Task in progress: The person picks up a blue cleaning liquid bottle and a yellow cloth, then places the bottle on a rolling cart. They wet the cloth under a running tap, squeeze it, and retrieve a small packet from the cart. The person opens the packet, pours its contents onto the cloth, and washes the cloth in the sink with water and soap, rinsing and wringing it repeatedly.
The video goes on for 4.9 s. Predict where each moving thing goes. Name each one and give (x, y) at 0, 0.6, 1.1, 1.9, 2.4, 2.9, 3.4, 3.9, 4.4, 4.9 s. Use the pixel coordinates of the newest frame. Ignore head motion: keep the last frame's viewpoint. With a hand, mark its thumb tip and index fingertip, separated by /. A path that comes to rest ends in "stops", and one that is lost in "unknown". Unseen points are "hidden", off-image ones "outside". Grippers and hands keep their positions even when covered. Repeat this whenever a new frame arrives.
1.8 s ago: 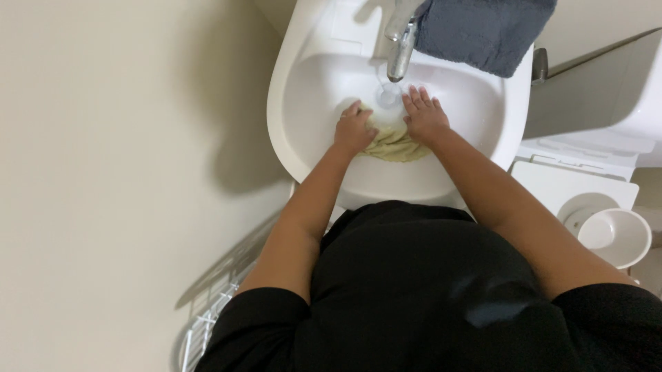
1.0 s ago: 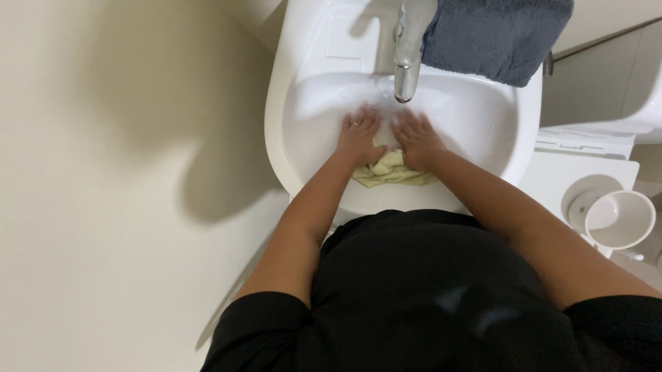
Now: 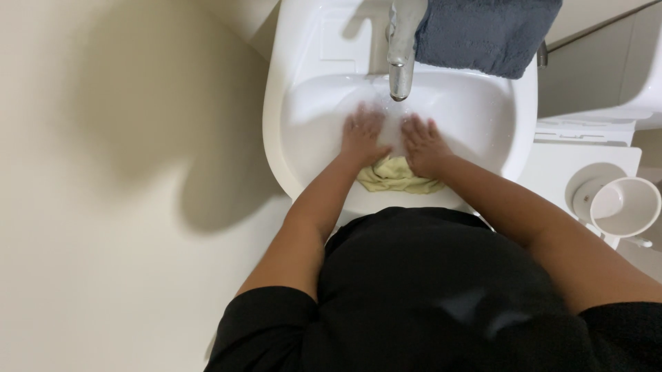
left hand: (389, 147)/(382, 117) (382, 164)/(383, 138) (371, 138)/(371, 115) (381, 158)/(371, 135) (380, 159)/(373, 132) (384, 166)/(386, 151) (388, 163)/(397, 138) (370, 134)/(362, 118) (374, 161)/(369, 121) (379, 138)/(376, 115)
right hand: (406, 156)/(404, 136) (387, 138)/(398, 115) (394, 172)/(388, 145) (397, 165)/(403, 127) (395, 162)/(397, 131) (398, 138)/(399, 118) (410, 147)/(408, 117) (380, 168)/(377, 143) (405, 160)/(407, 136) (390, 149)/(392, 129)

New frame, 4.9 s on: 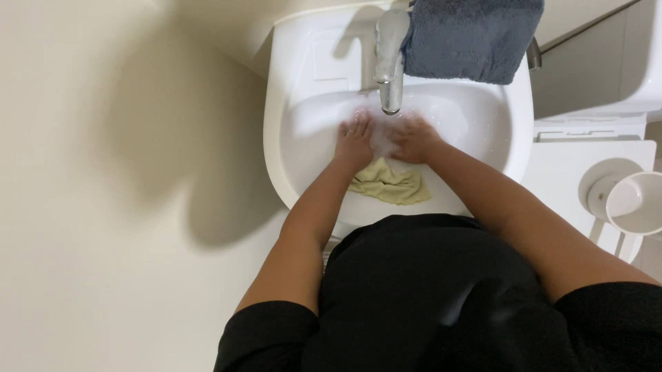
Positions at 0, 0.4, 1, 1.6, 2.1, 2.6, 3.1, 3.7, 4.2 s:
left hand: (376, 144)/(371, 122) (376, 171)/(359, 141) (360, 159)/(334, 127) (367, 166)/(352, 134) (356, 143)/(359, 138) (361, 134)/(361, 129) (367, 139)/(367, 132) (374, 144)/(373, 130) (363, 142)/(352, 113)
right hand: (389, 155)/(388, 135) (398, 178)/(395, 154) (408, 160)/(407, 129) (397, 154)/(394, 132) (387, 147)/(386, 136) (389, 135)/(395, 123) (397, 133)/(396, 123) (407, 131)/(402, 109) (409, 135)/(407, 112)

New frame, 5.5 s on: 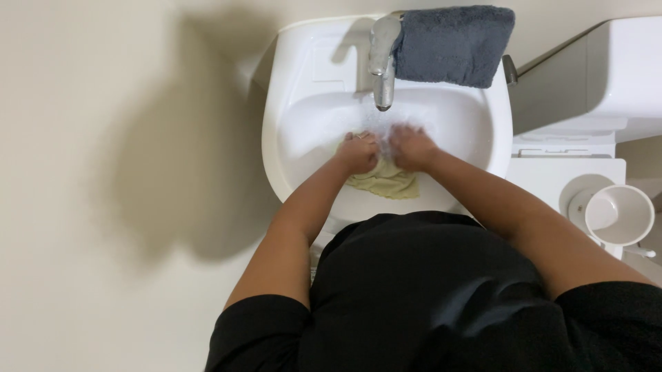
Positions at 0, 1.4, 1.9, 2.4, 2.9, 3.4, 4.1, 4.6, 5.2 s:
yellow cloth: (383, 178) (383, 178) (383, 178) (383, 178) (371, 183) (367, 141) (371, 142) (376, 145) (381, 146)
left hand: (375, 158)/(374, 152) (369, 162)/(364, 146) (367, 172)/(368, 151) (357, 165)/(350, 145) (358, 154)/(354, 153) (333, 117)/(325, 113) (355, 135)/(354, 139) (371, 141)/(379, 140) (361, 129)/(363, 128)
right hand: (395, 159)/(389, 139) (397, 174)/(393, 158) (391, 184)/(385, 177) (387, 164)/(390, 145) (374, 186)/(381, 183) (399, 134)/(395, 134) (369, 154)/(375, 147) (356, 147)/(366, 150) (385, 159)/(376, 143)

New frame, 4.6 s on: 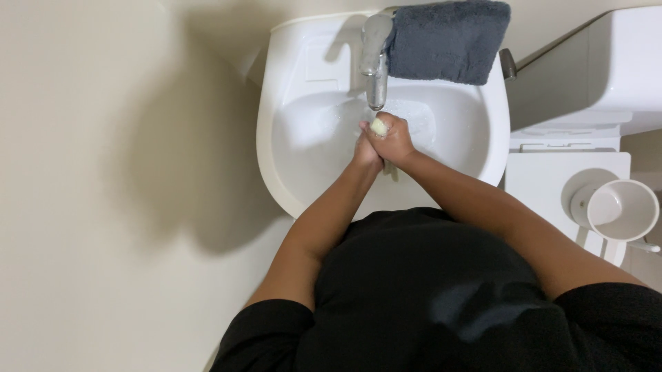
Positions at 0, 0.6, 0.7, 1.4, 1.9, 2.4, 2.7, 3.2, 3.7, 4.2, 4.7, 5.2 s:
yellow cloth: (381, 134) (383, 134) (378, 132) (391, 140) (379, 126) (377, 144) (380, 140) (384, 140) (380, 138) (396, 150) (378, 128) (393, 149)
left hand: (376, 119)/(385, 117) (366, 107)/(368, 106) (343, 104)/(357, 104) (393, 123)/(394, 130) (364, 118)/(338, 119) (385, 117)/(373, 129) (387, 112)/(375, 124) (385, 129)/(384, 109) (382, 112)/(394, 120) (401, 127)/(402, 129) (351, 123)/(355, 118) (378, 131)/(387, 133)
right hand: (360, 127)/(370, 129) (391, 139)/(381, 121) (391, 125)/(389, 118) (387, 103)/(389, 117) (390, 137)/(401, 120) (357, 144)/(369, 147) (360, 128)/(371, 133) (394, 140)/(380, 107) (356, 128)/(366, 129) (400, 100)/(376, 125) (382, 141)/(396, 104) (382, 131)/(393, 129)

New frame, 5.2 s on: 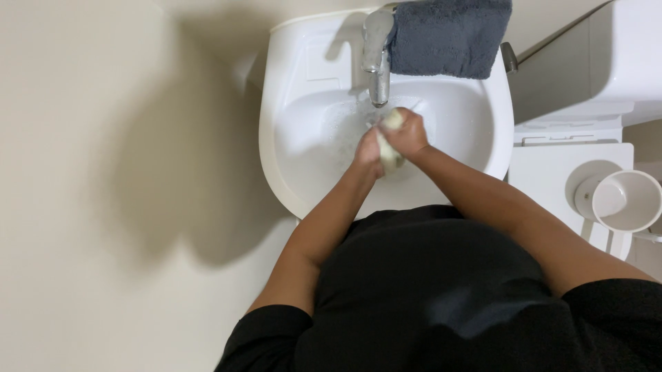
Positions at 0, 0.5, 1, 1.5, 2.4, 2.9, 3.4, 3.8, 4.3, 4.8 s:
yellow cloth: (389, 142) (381, 125) (374, 130) (385, 135) (380, 116) (380, 123) (376, 143) (378, 125) (376, 126) (382, 126)
left hand: (373, 124)/(383, 126) (376, 134)/(367, 101) (354, 110)/(357, 116) (390, 122)/(383, 124) (377, 106)/(382, 111) (362, 119)/(359, 117) (368, 142)/(358, 141) (376, 133)/(373, 115) (365, 131)/(358, 127) (359, 139)/(354, 131)
right hand: (377, 125)/(389, 122) (390, 133)/(384, 95) (353, 127)/(364, 132) (371, 113)/(374, 104) (352, 114)/(364, 108) (399, 85)/(404, 105) (395, 147)/(386, 133) (376, 135)/(373, 115) (391, 117)/(383, 106) (410, 107)/(413, 103)

